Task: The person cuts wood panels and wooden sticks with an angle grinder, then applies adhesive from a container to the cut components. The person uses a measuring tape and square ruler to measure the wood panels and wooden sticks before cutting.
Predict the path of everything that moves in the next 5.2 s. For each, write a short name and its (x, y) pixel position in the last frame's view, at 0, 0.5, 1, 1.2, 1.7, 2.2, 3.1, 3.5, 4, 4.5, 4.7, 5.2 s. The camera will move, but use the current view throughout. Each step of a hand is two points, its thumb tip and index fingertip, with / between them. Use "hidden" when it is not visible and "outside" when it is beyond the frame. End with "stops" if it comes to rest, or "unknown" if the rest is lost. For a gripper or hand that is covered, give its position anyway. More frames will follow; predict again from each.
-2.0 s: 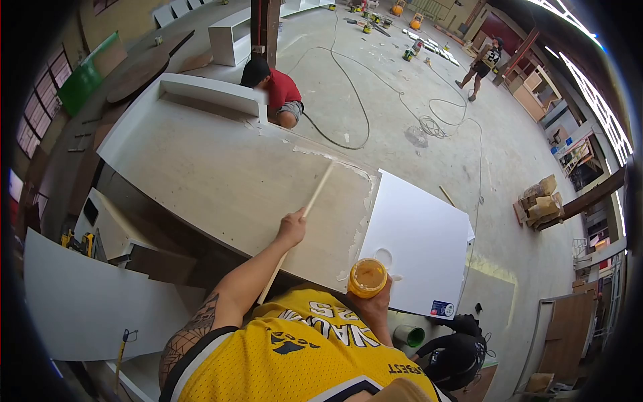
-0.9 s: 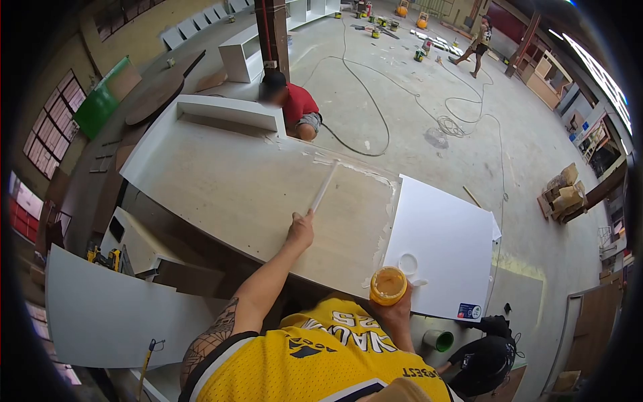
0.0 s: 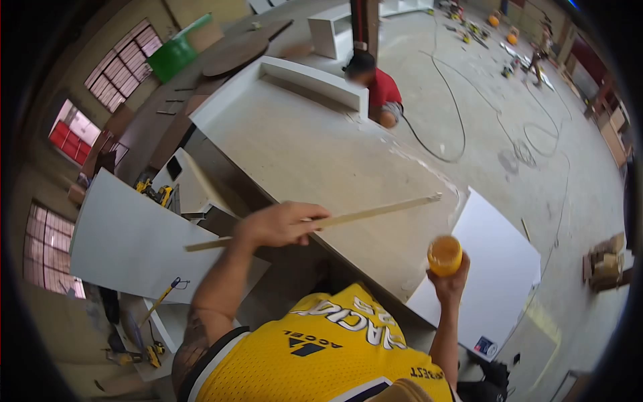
long thin wooden stick: (313, 223) (274, 236) (281, 218) (263, 182) (238, 157) (235, 155) (253, 132) (256, 131) (251, 136) (268, 117) (270, 114) (259, 120)
yellow adhesive jar: (444, 256) (394, 231) (388, 191) (381, 178) (379, 188) (382, 190) (382, 191) (382, 191) (383, 192) (382, 193) stops
left hand: (317, 226)/(328, 216) (311, 238)/(323, 229) (267, 225)/(280, 218) (248, 196)/(258, 189) (232, 145)/(230, 145) (226, 145)/(222, 145) (248, 123)/(243, 119) (250, 122)/(247, 119) (245, 128)/(242, 128) (261, 107)/(256, 104) (263, 103)/(261, 102) (256, 109)/(255, 109)
right hand: (428, 271)/(456, 251) (400, 248)/(413, 215) (379, 207)/(401, 183) (363, 187)/(388, 175) (361, 190)/(383, 184) (364, 194)/(385, 189) (363, 195)/(384, 190) (362, 194)/(383, 189) (363, 195)/(383, 190) stops

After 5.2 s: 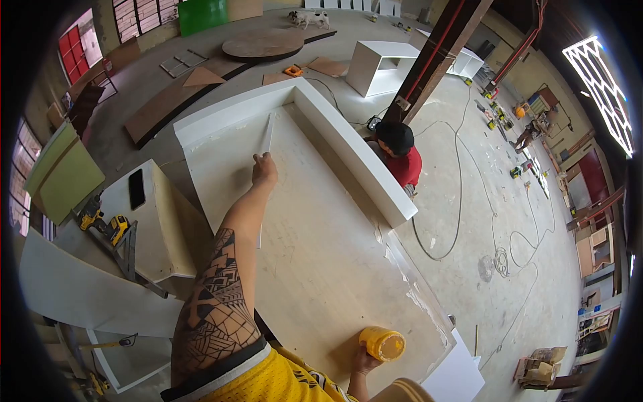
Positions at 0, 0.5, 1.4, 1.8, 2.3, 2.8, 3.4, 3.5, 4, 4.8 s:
long thin wooden stick: (263, 179) (247, 232) outside outside (241, 344) (170, 242) (176, 254) (175, 256) (180, 274) (195, 312)
yellow adhesive jar: (382, 344) (382, 339) (362, 381) (364, 381) (391, 351) (382, 350) stops
left hand: (265, 161)/(264, 159) (250, 213)/(250, 205) outside outside (224, 354)/(233, 342) (171, 229)/(173, 219) (176, 248)/(176, 233) (176, 248)/(176, 233) (180, 274)/(181, 258) (193, 319)/(197, 307)
right hand: (361, 340)/(384, 339) (362, 337)/(384, 335) (365, 390)/(381, 372) (366, 386)/(383, 371) (369, 354)/(400, 346) (363, 348)/(389, 347) unknown

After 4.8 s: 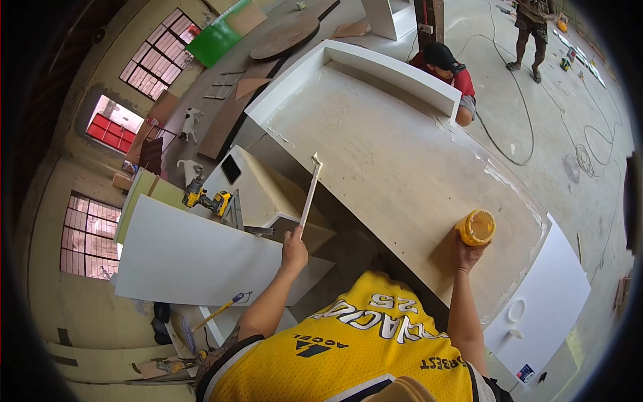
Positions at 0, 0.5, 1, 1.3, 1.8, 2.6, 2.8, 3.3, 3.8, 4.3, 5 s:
long thin wooden stick: (299, 233) (288, 231) (298, 235) (277, 200) (291, 228) (294, 235) (301, 251) (322, 281) (318, 309) (290, 300) (323, 278)
yellow adhesive jar: (475, 229) (476, 229) (477, 230) (478, 232) (477, 230) (484, 264) (487, 277) (475, 292) (445, 293) (423, 312) (470, 329)
left hand: (299, 240)/(301, 227) (290, 226)/(289, 215) (297, 235)/(299, 223) (277, 191)/(277, 185) (293, 227)/(292, 216) (294, 234)/(295, 220) (300, 254)/(303, 240) (317, 290)/(325, 276) (314, 309)/(332, 301) (318, 309)/(336, 305) (324, 280)/(329, 269)
right hand: (457, 229)/(487, 228) (458, 229)/(487, 228) (460, 230)/(486, 229) (459, 230)/(484, 228) (459, 230)/(481, 227) (466, 269)/(492, 259) (468, 281)/(494, 272) (454, 299)/(485, 285) (441, 309)/(466, 289) (424, 324)/(439, 301) (451, 332)/(480, 329)

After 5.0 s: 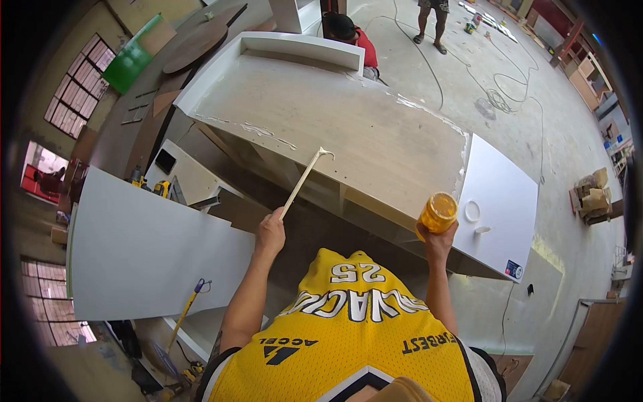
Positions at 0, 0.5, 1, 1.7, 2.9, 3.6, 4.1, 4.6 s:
long thin wooden stick: (279, 218) (330, 245) (359, 258) (280, 220) (290, 232) (292, 230) (350, 184) (383, 175)
yellow adhesive jar: (437, 215) (466, 233) (466, 243) (446, 238) (425, 232) (388, 242) (448, 253) (448, 292)
left hand: (281, 220)/(282, 207) (329, 249)/(333, 236) (357, 263)/(362, 251) (283, 219)/(281, 206) (286, 240)/(292, 226) (316, 237)/(328, 231) (339, 190)/(350, 185) (382, 180)/(392, 181)
right hand: (421, 223)/(447, 213) (452, 240)/(474, 230) (455, 249)/(475, 233) (433, 249)/(456, 230) (406, 242)/(436, 230) (393, 257)/(406, 227) (428, 257)/(455, 255) (433, 287)/(452, 297)

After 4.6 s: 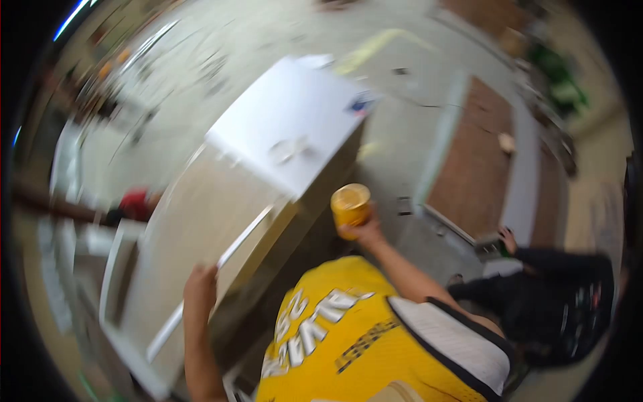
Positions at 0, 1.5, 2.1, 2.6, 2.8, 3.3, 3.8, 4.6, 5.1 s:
long thin wooden stick: (209, 276) (195, 341) (157, 345) (180, 369) (170, 377) (177, 368) (184, 368) (167, 378) (184, 351)
yellow adhesive jar: (352, 209) (317, 223) (283, 239) (247, 263) (240, 260) (252, 232) (283, 233) (243, 211) (219, 214)
left hand: (212, 278)/(216, 267) (198, 340)/(201, 338) (161, 350)/(157, 337) (196, 340)/(195, 326) (191, 356)/(192, 345) (183, 360)/(181, 350) (189, 369)/(185, 361) (171, 373)/(164, 366) (181, 348)/(177, 344)
right hand: (341, 227)/(359, 202) (313, 244)/(321, 215) (292, 257)/(281, 223) (269, 265)/(238, 244) (259, 259)/(230, 241) (265, 246)/(254, 216) (291, 254)/(288, 220) (250, 229)/(243, 196) (229, 233)/(218, 201)

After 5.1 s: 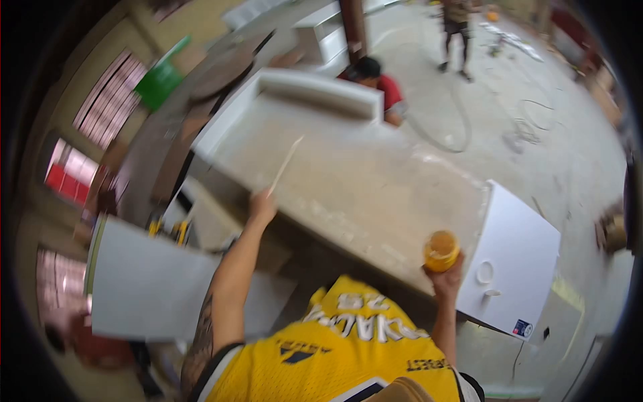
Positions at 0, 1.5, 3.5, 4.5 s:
long thin wooden stick: (267, 199) (329, 187) (278, 179) (355, 230)
yellow adhesive jar: (441, 252) (402, 226) (404, 255) (447, 304)
left hand: (271, 196)/(273, 190) (317, 184)/(330, 186) (265, 186)/(266, 189) (340, 239)/(343, 236)
right hand: (425, 267)/(452, 247) (403, 251)/(422, 219) (383, 263)/(420, 262) (426, 310)/(460, 309)

